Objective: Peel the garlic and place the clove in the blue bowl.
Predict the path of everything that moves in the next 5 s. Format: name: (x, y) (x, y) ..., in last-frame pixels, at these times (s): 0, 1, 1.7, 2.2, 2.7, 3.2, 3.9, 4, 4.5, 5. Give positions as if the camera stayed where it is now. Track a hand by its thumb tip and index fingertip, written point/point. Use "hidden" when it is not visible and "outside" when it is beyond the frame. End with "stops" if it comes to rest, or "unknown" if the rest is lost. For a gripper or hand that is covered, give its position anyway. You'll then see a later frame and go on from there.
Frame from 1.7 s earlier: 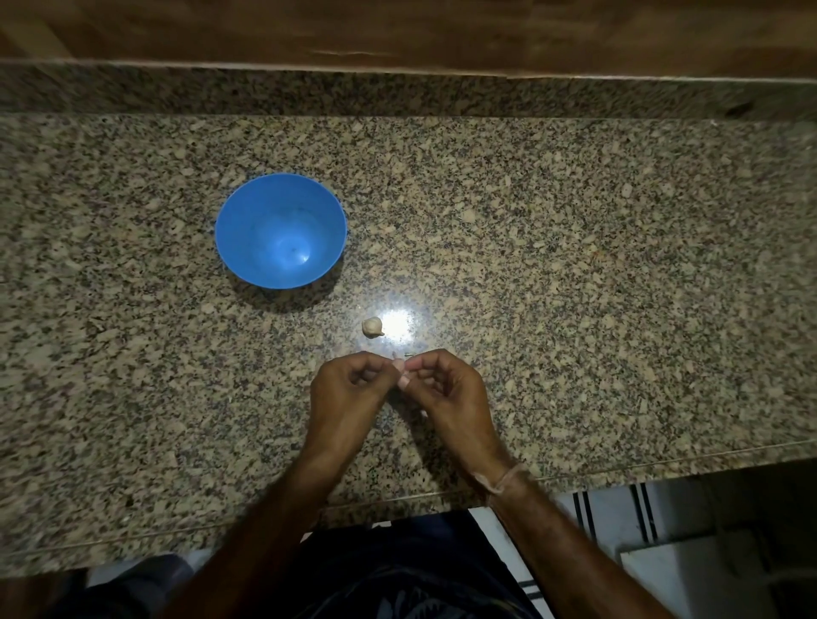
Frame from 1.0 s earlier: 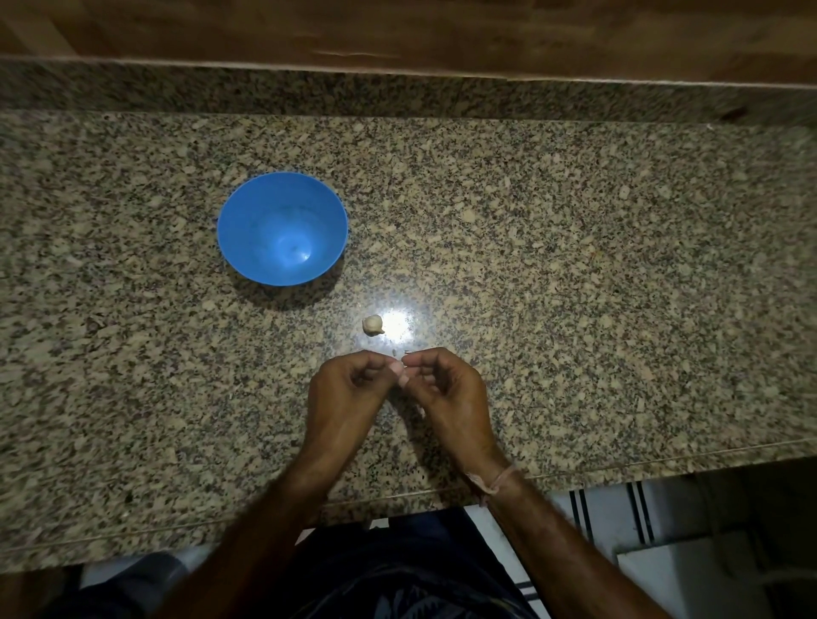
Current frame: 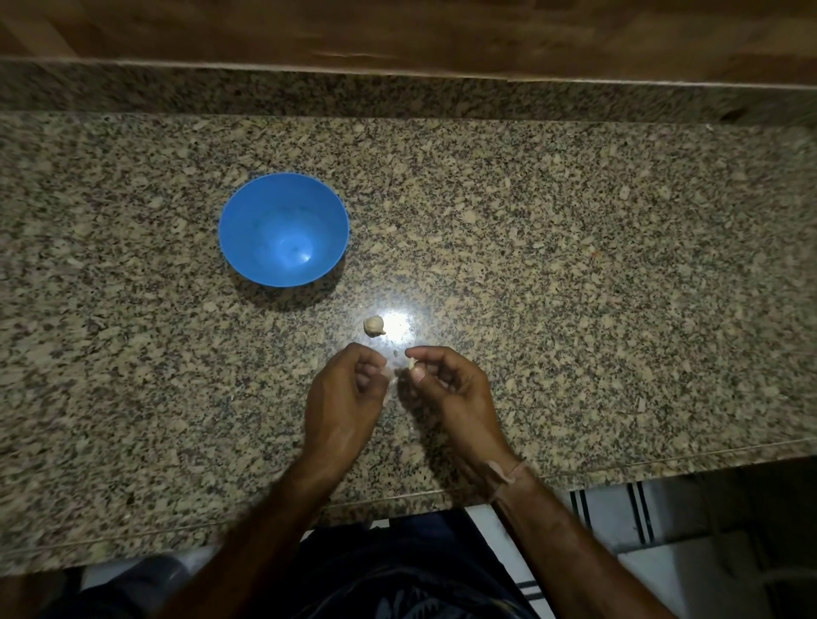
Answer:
small garlic clove: (411, 364) hidden (319, 355) (319, 355) (319, 355) (319, 355) (319, 355) hidden hidden hidden
bits of garlic peel: hidden (375, 379) (375, 379) (369, 400) (358, 411) (349, 419) (272, 501) (217, 568) hidden hidden
left hand: (385, 365)/(384, 371) (340, 372)/(348, 374) (384, 394)/(371, 362) (350, 391)/(363, 404) (353, 407)/(355, 420) (343, 413)/(350, 422) (263, 498)/(268, 504) (211, 556)/(218, 563) outside outside
right hand: (415, 373)/(409, 357) (391, 381)/(388, 367) (435, 387)/(428, 362) (398, 377)/(381, 357) (361, 367)/(371, 367) (371, 369)/(364, 379) (282, 496)/(283, 497) (235, 555)/(233, 560) outside outside

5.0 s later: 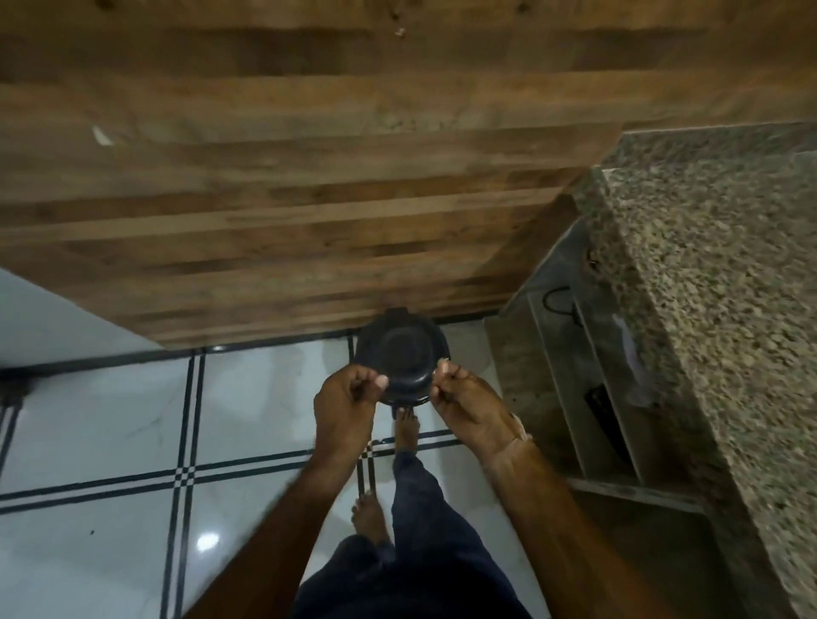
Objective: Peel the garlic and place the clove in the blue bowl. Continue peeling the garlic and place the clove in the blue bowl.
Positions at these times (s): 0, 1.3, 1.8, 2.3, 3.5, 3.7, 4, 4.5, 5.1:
right hand: (435, 374)/(430, 369) (403, 362)/(399, 358) (414, 351)/(408, 354) (537, 392)/(533, 380) outside outside outside outside outside

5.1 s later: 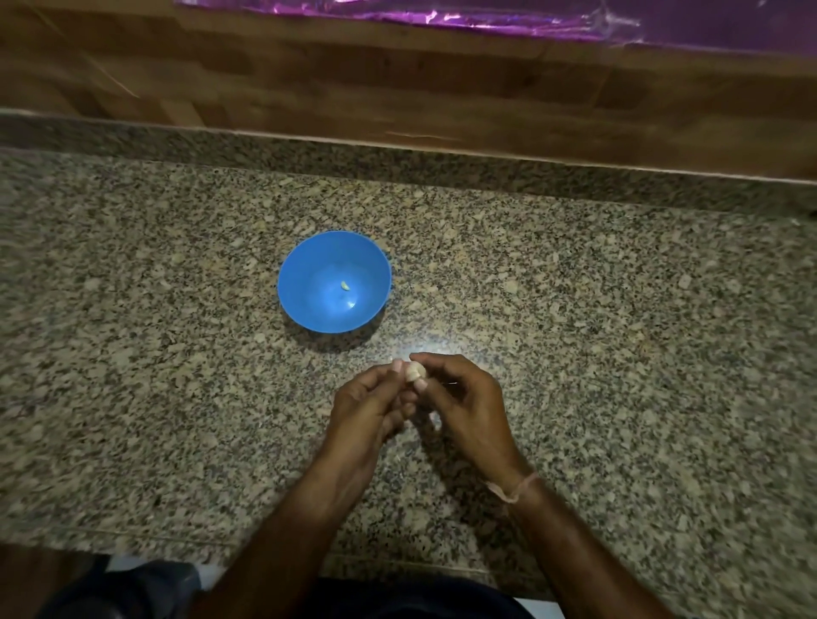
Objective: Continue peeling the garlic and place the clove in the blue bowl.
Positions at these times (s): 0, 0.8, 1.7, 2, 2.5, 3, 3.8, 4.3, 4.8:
garlic bulb: (415, 371) (425, 375) (427, 385) (400, 381) (412, 406) stops
small garlic clove: hidden hidden hidden (439, 385) (423, 443) (414, 450) (397, 463) (392, 457) (390, 456)
left hand: (405, 367)/(417, 371) (419, 372)/(426, 360) (424, 381)/(430, 376) (406, 378)/(405, 372) (396, 454)/(375, 417) (395, 459)/(380, 416) (387, 455)/(383, 483) (386, 445)/(385, 477) (386, 451)/(378, 482)
right hand: (421, 380)/(417, 358) (436, 380)/(430, 362) (440, 382)/(431, 375) (446, 388)/(441, 386) (426, 441)/(422, 444) (427, 447)/(425, 453) (404, 457)/(405, 489) (404, 450)/(400, 479) (398, 453)/(395, 484)

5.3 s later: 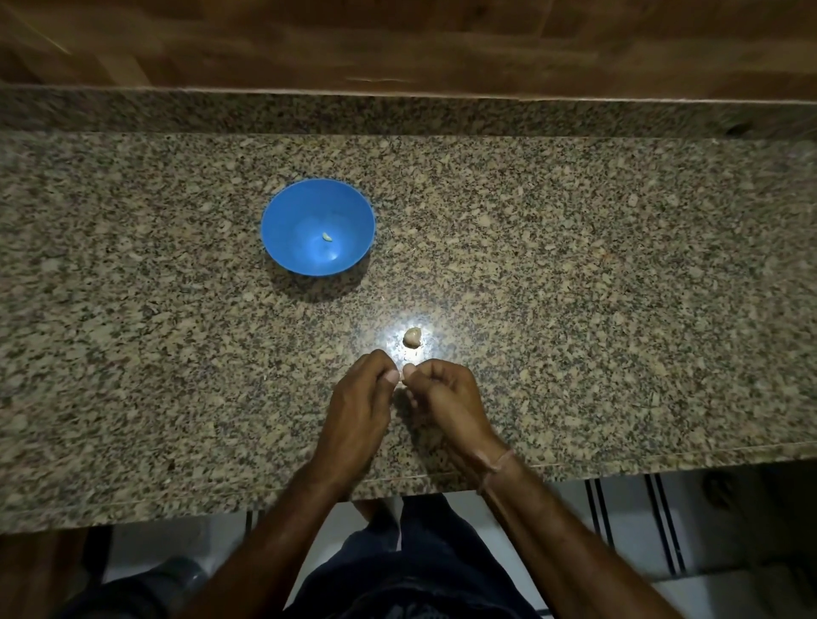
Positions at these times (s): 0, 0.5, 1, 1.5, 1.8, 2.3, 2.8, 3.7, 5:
small garlic clove: (402, 378) (409, 379) (408, 379) (409, 378) (410, 378) (418, 379) (420, 382) (421, 378) (414, 362)
left hand: (391, 369)/(392, 388) (400, 374)/(404, 382) (401, 371)/(406, 386) (398, 371)/(407, 381) (399, 372)/(408, 378) (410, 375)/(416, 377) (411, 376)/(417, 386) (408, 370)/(415, 381) (404, 363)/(416, 383)
right hand: (402, 364)/(409, 392) (416, 367)/(425, 392) (420, 369)/(424, 387) (430, 362)/(433, 385) (420, 378)/(415, 375) (423, 378)/(421, 378) (427, 378)/(425, 384) (424, 378)/(423, 381) (420, 361)/(420, 374)

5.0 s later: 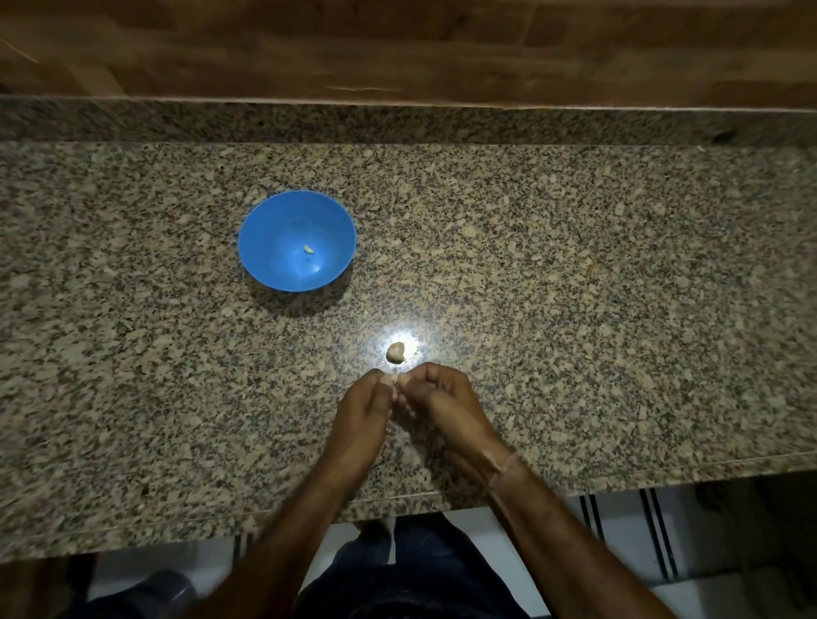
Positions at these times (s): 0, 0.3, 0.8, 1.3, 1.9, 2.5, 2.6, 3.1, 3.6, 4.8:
small garlic clove: (396, 380) (400, 380) (401, 382) (401, 383) (400, 381) (404, 384) (404, 383) (407, 385) hidden (344, 385)
left hand: (386, 381)/(398, 402) (391, 380)/(399, 380) (389, 380)/(397, 381) (395, 387)/(401, 390) (390, 377)/(400, 388) (400, 384)/(402, 380) (401, 383)/(405, 376) (399, 382)/(408, 386) (390, 377)/(393, 375) (342, 383)/(347, 381)
right hand: (401, 379)/(401, 393) (404, 378)/(401, 392) (406, 383)/(401, 387) (403, 387)/(407, 394) (415, 385)/(404, 372) (418, 382)/(410, 383) (416, 382)/(410, 384) (413, 381)/(407, 388) (417, 377)/(412, 392) (422, 381)/(423, 360)

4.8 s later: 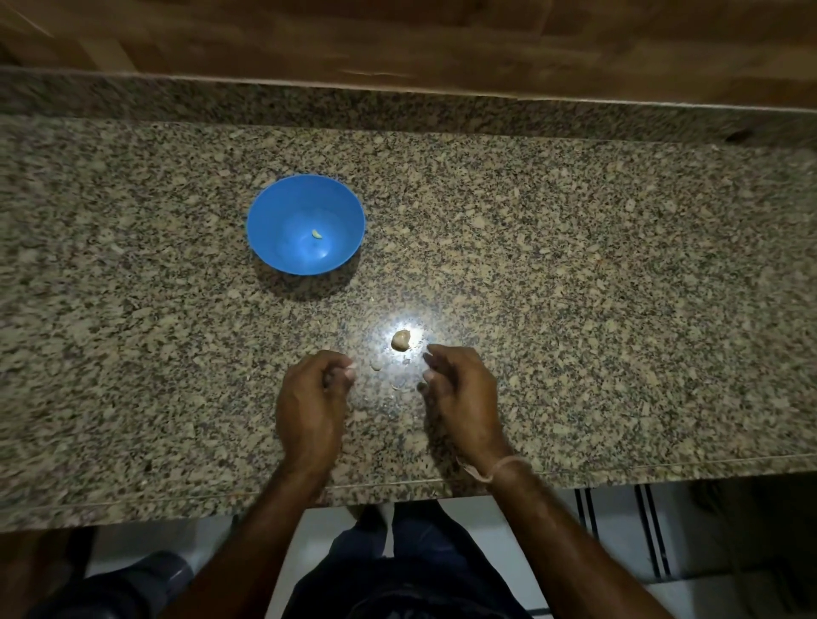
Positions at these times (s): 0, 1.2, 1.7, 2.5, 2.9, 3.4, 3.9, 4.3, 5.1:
small garlic clove: (350, 369) (327, 362) (327, 362) (327, 362) (327, 362) (327, 362) hidden hidden hidden
bits of garlic peel: (393, 380) hidden (373, 406) (364, 447) (358, 455) (324, 500) outside outside hidden
left hand: (348, 367)/(352, 365) (347, 390)/(347, 390) (370, 377)/(373, 372) (351, 417)/(364, 416) (345, 425)/(357, 425) (306, 469)/(318, 472) outside outside outside
right hand: (427, 369)/(429, 348) (388, 389)/(384, 393) (424, 381)/(411, 364) (399, 396)/(382, 383) (380, 393)/(378, 396) (337, 446)/(335, 461) outside outside outside

